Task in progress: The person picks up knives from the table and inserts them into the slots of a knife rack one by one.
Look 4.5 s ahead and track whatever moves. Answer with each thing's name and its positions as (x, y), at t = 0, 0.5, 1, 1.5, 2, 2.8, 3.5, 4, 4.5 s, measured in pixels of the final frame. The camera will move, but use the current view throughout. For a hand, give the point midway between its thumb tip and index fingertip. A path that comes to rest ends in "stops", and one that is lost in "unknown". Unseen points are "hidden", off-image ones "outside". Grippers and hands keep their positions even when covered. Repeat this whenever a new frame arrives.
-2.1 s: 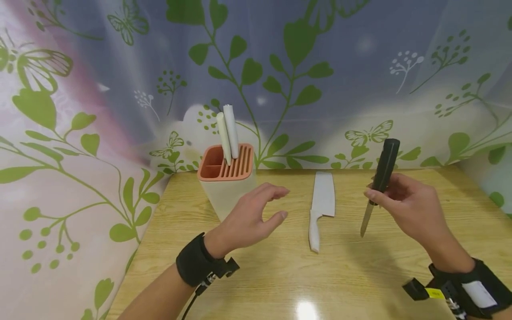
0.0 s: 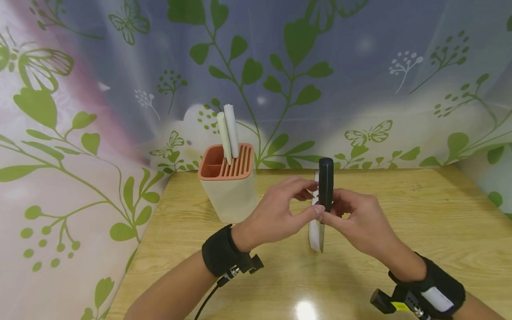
black-handled knife: (325, 202) (318, 203) (313, 202) (302, 192) (287, 175) (236, 111) (229, 101) (232, 105) (234, 119)
left hand: (317, 196) (318, 201) (316, 199) (307, 191) (291, 175) (245, 114) (234, 90) (237, 95) (240, 108)
right hand: (315, 206) (310, 208) (305, 206) (310, 208) (321, 212) (322, 217) (321, 220) stops

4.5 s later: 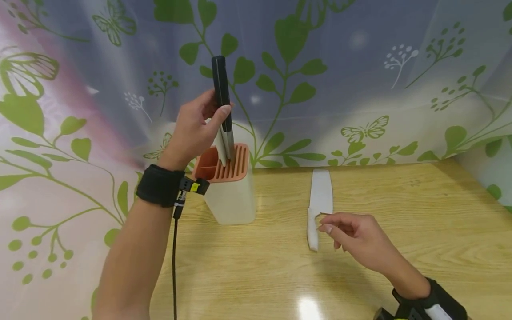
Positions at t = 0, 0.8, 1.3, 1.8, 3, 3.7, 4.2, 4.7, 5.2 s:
black-handled knife: (226, 120) (228, 138) (230, 147) (233, 153) (233, 142) (233, 145) (233, 150) stops
left hand: (232, 108) (232, 123) (229, 126) (233, 132) (233, 137) (232, 143) (235, 163) (261, 201) (264, 207)
right hand: (319, 223) (323, 224) (325, 223) (325, 224) (326, 225) (327, 225) (322, 220) (313, 228) (306, 231)

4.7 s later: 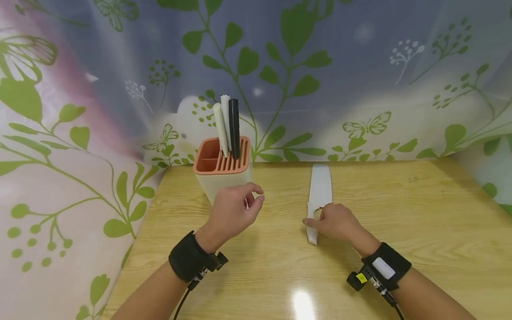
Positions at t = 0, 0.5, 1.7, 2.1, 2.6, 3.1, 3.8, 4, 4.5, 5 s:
white cleaver: (318, 200) (319, 200) (328, 195) (339, 185) (341, 177) (339, 175) (345, 181) (344, 181) (338, 181) (335, 179)
left hand: (263, 195) (265, 201) (267, 207) (267, 207) (268, 207) (267, 207) (266, 207) (267, 207) (268, 207) (272, 206)
right hand: (313, 223) (306, 226) (323, 216) (345, 206) (349, 181) (352, 163) (343, 157) (342, 157) (335, 173) (329, 182)

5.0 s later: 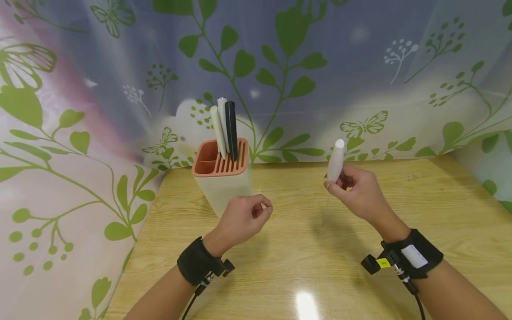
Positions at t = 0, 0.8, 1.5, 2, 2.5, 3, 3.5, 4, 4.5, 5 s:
white cleaver: (332, 179) (328, 177) (320, 180) (313, 184) (304, 184) (298, 182) (291, 171) (272, 151) (255, 117) (230, 87)
left hand: (270, 207) (275, 198) (290, 188) (302, 184) (306, 181) (302, 175) (293, 166) (275, 138) (257, 99) (233, 67)
right hand: (326, 182) (319, 180) (310, 186) (305, 190) (298, 195) (295, 194) (301, 190) (310, 194) (313, 197) (315, 199)

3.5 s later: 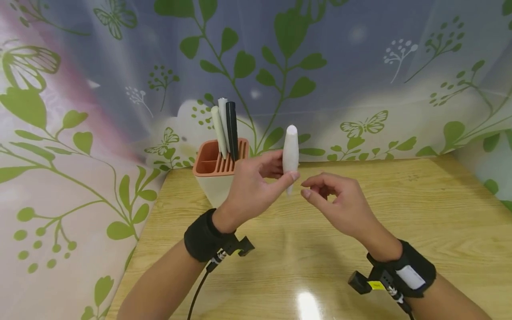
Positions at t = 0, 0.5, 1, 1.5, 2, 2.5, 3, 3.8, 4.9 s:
white cleaver: (290, 171) (272, 151) (255, 117) (230, 87) (229, 90) (229, 101) (235, 120) (236, 146) hidden
left hand: (293, 165) (275, 137) (257, 99) (233, 67) (228, 65) (231, 77) (239, 101) (238, 130) unknown
right hand: (301, 189) (310, 194) (313, 197) (316, 198) (316, 200) (315, 202) (320, 204) (322, 204) unknown

